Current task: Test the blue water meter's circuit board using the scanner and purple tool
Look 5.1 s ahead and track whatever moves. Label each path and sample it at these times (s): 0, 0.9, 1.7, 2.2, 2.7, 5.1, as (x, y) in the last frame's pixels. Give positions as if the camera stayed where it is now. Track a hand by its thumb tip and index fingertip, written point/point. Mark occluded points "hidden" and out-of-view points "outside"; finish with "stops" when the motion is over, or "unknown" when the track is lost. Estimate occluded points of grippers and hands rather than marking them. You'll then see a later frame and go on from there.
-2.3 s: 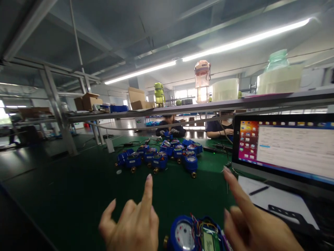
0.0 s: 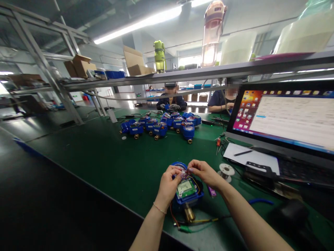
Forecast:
blue water meter with open circuit board: (185, 187) (190, 186) (194, 187) stops
purple lighter: (211, 190) (208, 180) (219, 183) (208, 182) (207, 181) (209, 179)
left hand: (184, 173)/(185, 177) (191, 179)/(191, 178) (196, 181)/(202, 177) (194, 183)/(203, 178) stops
right hand: (188, 169)/(189, 171) (211, 183)/(210, 182) (216, 169)/(218, 193) (206, 172)/(212, 191) (204, 171)/(211, 189) (204, 171)/(213, 189)

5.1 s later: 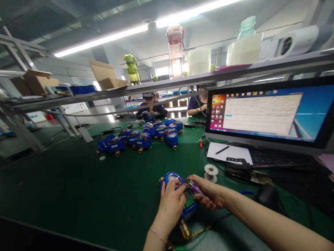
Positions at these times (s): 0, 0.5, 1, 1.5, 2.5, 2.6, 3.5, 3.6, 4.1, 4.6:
blue water meter with open circuit board: (183, 199) (183, 197) (183, 197) (182, 197) (183, 197) (182, 198) (182, 198) (181, 196) (180, 197) (168, 203)
purple lighter: (195, 187) (194, 186) (194, 188) (195, 187) (195, 188) (196, 188) (200, 191) stops
left hand: (181, 194)/(189, 187) (181, 194)/(189, 186) (180, 194)/(189, 186) (180, 194)/(189, 187) (180, 194)/(188, 185) (180, 194)/(188, 186) (179, 184)/(179, 189) (177, 184)/(178, 188) (175, 183)/(177, 189) (177, 222)/(151, 189)

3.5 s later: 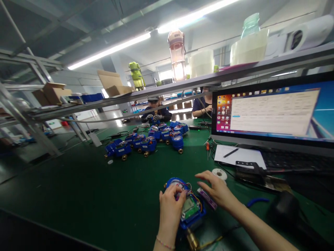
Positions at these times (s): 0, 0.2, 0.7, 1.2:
blue water meter with open circuit board: (188, 205) (187, 203) (186, 204) (174, 210)
left hand: (185, 190)/(185, 196) (183, 190)/(184, 195) (180, 189)/(183, 195) (184, 231)/(156, 195)
right hand: (198, 185)/(195, 180) (188, 186)/(185, 181) (195, 178)/(190, 173) (197, 215)/(191, 205)

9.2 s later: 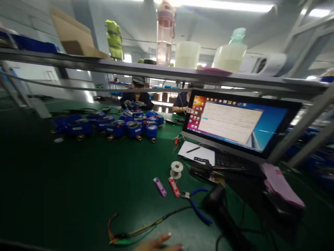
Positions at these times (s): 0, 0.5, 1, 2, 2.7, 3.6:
blue water meter with open circuit board: hidden (167, 188) (156, 189) (132, 191) (131, 195) (135, 187)
multicolored test cable with clips: (125, 238) (125, 238) (123, 240) (123, 232) (121, 238) (124, 224)

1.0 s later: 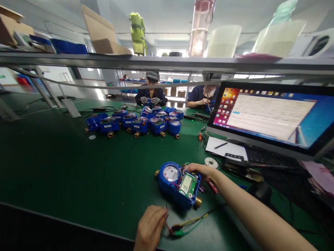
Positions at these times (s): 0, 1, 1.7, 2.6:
blue water meter with open circuit board: (206, 185) (183, 186) (182, 190) (184, 182)
multicolored test cable with clips: (178, 229) (183, 224) (180, 229) (180, 216)
left hand: (163, 216)/(169, 213) (180, 212)/(187, 210) (179, 214)/(184, 216) (179, 197)/(186, 201)

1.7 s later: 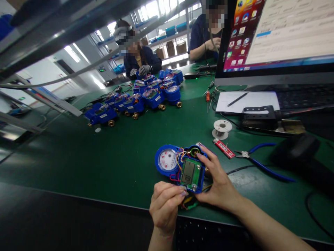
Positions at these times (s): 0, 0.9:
blue water meter with open circuit board: (183, 167) (184, 159)
multicolored test cable with clips: (188, 202) (186, 192)
left hand: (180, 195)/(185, 197) (179, 177)/(185, 182)
right hand: (197, 187)/(197, 156) (194, 178)/(198, 144)

